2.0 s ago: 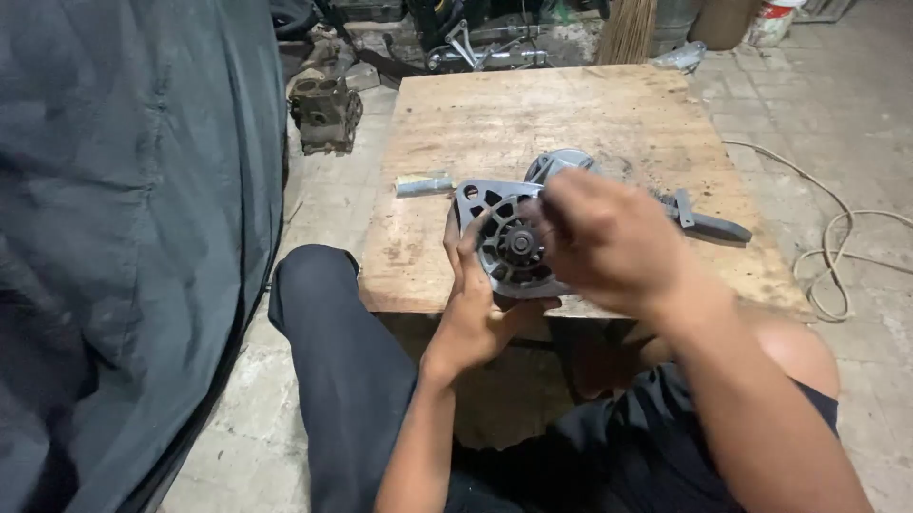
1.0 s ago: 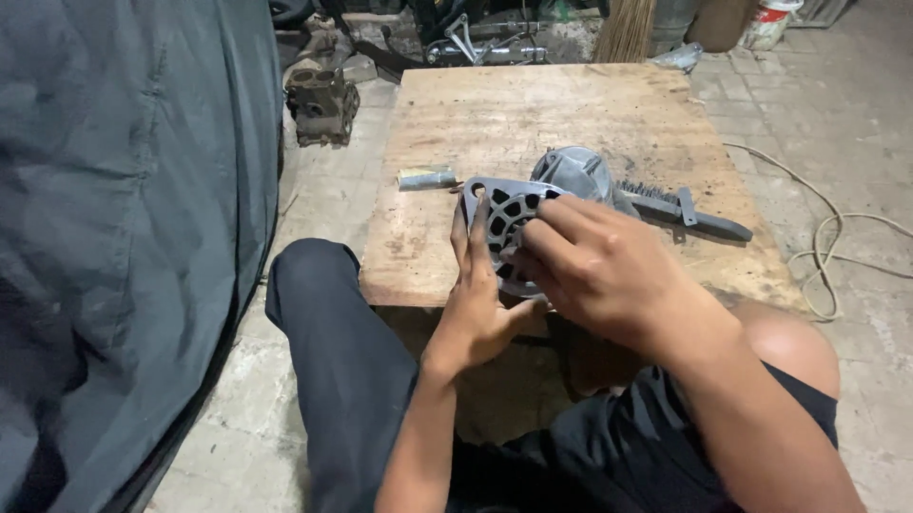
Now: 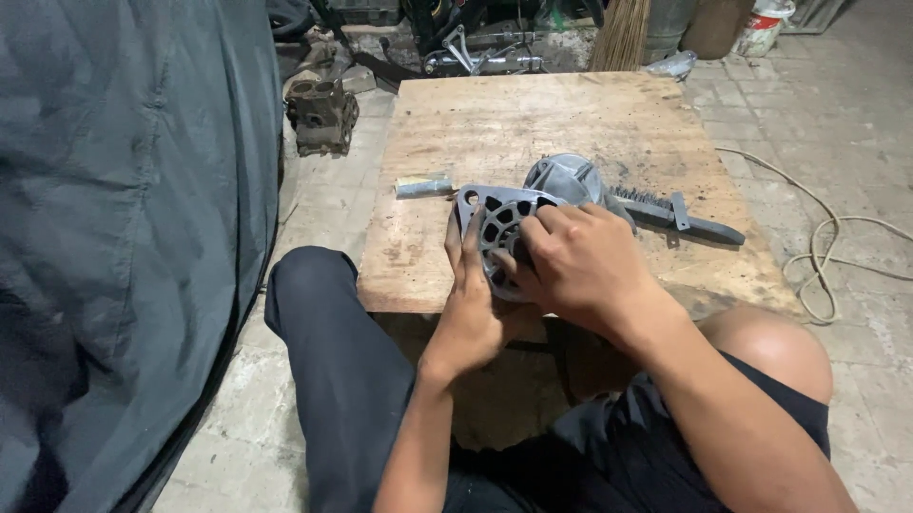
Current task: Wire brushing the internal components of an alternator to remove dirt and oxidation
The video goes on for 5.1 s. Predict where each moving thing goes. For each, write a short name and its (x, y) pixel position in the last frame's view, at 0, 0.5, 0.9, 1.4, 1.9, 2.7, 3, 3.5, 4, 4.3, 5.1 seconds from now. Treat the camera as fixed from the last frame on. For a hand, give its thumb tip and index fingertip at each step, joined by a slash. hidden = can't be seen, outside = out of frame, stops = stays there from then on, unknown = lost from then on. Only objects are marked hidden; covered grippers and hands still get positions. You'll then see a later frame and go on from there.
small dark scrap of sandpaper: hidden hidden hidden hidden hidden (560, 226) (550, 231) (535, 211) (557, 153) (619, 119) hidden
left hand: (537, 307)/(482, 212) (557, 312)/(484, 209) (553, 305)/(483, 209) (537, 309)/(482, 211) (553, 308)/(480, 210) (552, 309)/(475, 209) (552, 309)/(484, 208) (551, 308)/(482, 209) (552, 309)/(481, 206) (553, 309)/(484, 206) (552, 325)/(477, 218)
right hand: (508, 255)/(538, 241) (529, 261)/(545, 244) (509, 253)/(556, 256) (527, 261)/(540, 247) (563, 238)/(591, 268) (570, 244)/(567, 223) (566, 245)/(556, 232) (545, 220)/(536, 213) (562, 149)/(555, 148) (628, 120)/(629, 117) (625, 250)/(634, 234)

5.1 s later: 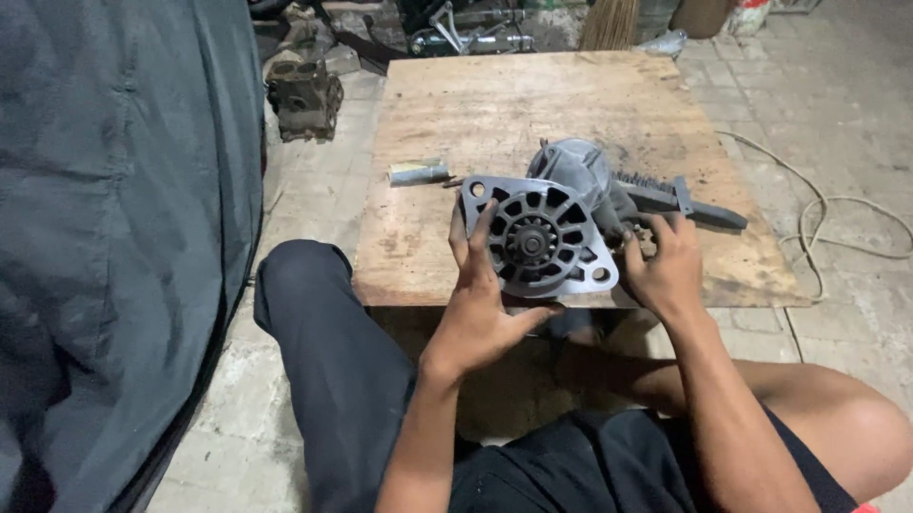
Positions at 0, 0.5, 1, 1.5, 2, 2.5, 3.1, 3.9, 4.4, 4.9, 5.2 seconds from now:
small thin-handled brush: hidden hidden hidden hidden (611, 125) (600, 180) (570, 197) (584, 197) (585, 203) (604, 197) (605, 196)
left hand: (563, 314)/(489, 204) (563, 304)/(484, 202) (559, 300)/(490, 199) (554, 300)/(482, 200) (555, 303)/(481, 206) (556, 305)/(480, 204) (558, 304)/(484, 201) (546, 301)/(478, 205) (553, 305)/(482, 207) stops
right hand: (630, 236)/(640, 220) (557, 340)/(550, 317) (556, 370)/(550, 345) (633, 342)/(653, 326) (628, 217)/(600, 108) (596, 183)/(599, 174) (564, 209)/(547, 219) (586, 205)/(573, 192) (586, 205)/(574, 195) (601, 199)/(596, 185) (588, 195)/(588, 197)

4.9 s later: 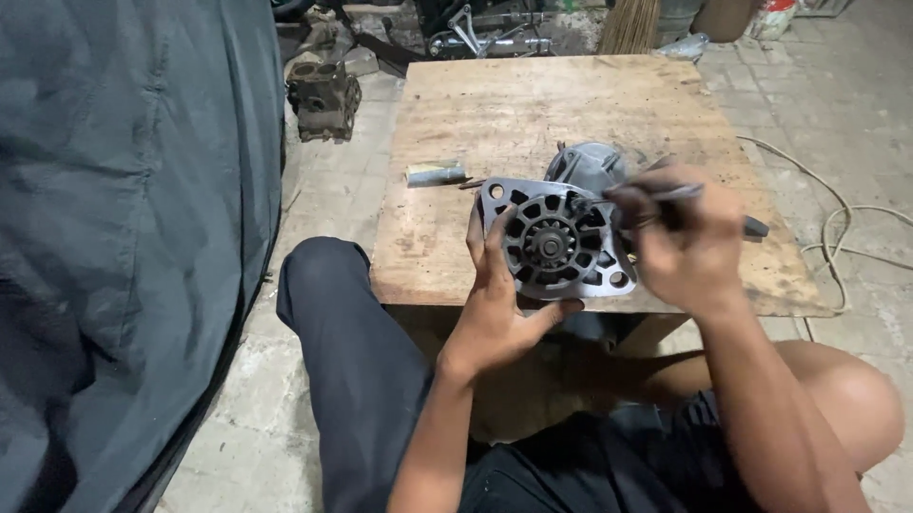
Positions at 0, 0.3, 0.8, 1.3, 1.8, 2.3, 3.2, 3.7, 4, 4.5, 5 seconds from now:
small thin-handled brush: (632, 198) (633, 197) (630, 195) (630, 194) (629, 200) (627, 192) (643, 191) (619, 203) (637, 193) (644, 190) (649, 187)
right hand: (628, 200)/(624, 185) (616, 196)/(615, 197) (614, 183)/(606, 200) (608, 176)/(605, 195) (605, 180)/(604, 196) (604, 175)/(601, 196) (631, 181)/(630, 184) (601, 199)/(601, 199) (623, 188)/(619, 190) (624, 186)/(622, 184) (628, 185)/(627, 183)

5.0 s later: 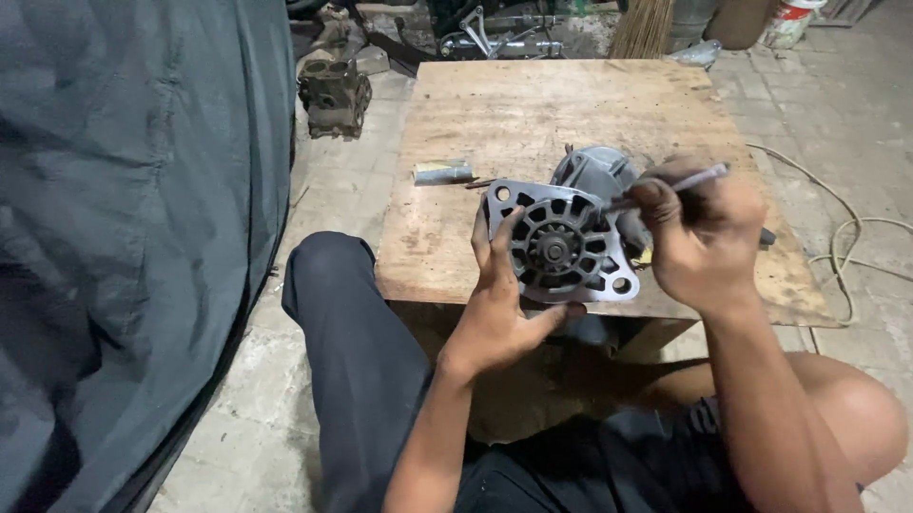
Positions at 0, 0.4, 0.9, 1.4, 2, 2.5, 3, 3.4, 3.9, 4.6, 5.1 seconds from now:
small thin-handled brush: (659, 191) (629, 203) (627, 205) (623, 209) (644, 209) (627, 206) (687, 200) (635, 203) (603, 223) (626, 175) (628, 173)
right hand: (639, 189)/(637, 187) (616, 210)/(604, 202) (607, 217)/(600, 208) (603, 210)/(598, 209) (628, 225)/(618, 218) (616, 216)/(599, 207) (670, 207)/(662, 196) (607, 201)/(619, 195) (564, 208)/(572, 211) (613, 171)/(620, 184) (622, 163)/(625, 179)

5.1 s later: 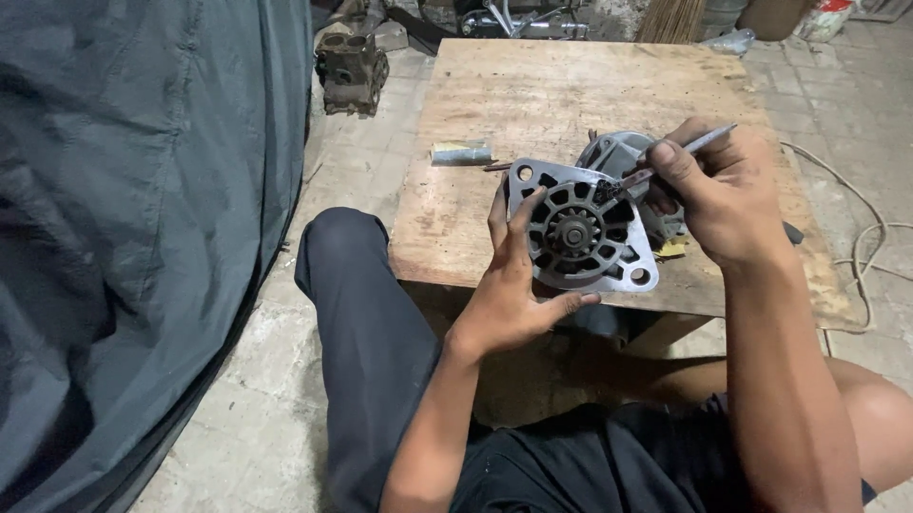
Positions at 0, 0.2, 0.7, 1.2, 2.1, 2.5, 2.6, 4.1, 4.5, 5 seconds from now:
small thin-handled brush: (666, 162) (665, 162) (670, 160) (637, 196) (688, 180) (677, 231) (678, 229) (660, 205) (667, 204) (709, 192)
right hand: (660, 152)/(662, 169) (662, 152)/(663, 164) (675, 145)/(666, 158) (605, 195)/(614, 199) (701, 163)/(683, 175) (644, 243)/(647, 252) (634, 242)/(639, 233) (634, 202)/(633, 210) (642, 200)/(645, 222) (706, 184)/(689, 188)

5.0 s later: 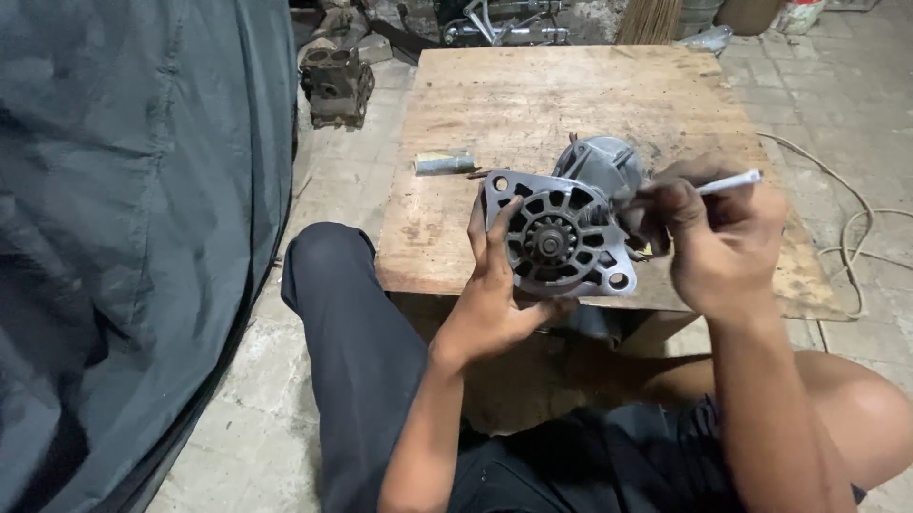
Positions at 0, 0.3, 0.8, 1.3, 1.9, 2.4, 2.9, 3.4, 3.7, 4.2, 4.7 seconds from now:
small thin-handled brush: (673, 195) (677, 197) (628, 215) (623, 241) (615, 255) (610, 279) (609, 259) (628, 239) (645, 255) (620, 183) (640, 198)
right hand: (670, 188)/(656, 191) (652, 194)/(644, 193) (596, 211)/(589, 214) (598, 253)/(593, 244) (622, 279)/(581, 248) (591, 298)/(576, 279) (598, 273)/(579, 249) (621, 251)/(612, 241) (613, 280)/(605, 253) (640, 246)/(666, 202) (592, 242)/(592, 217)

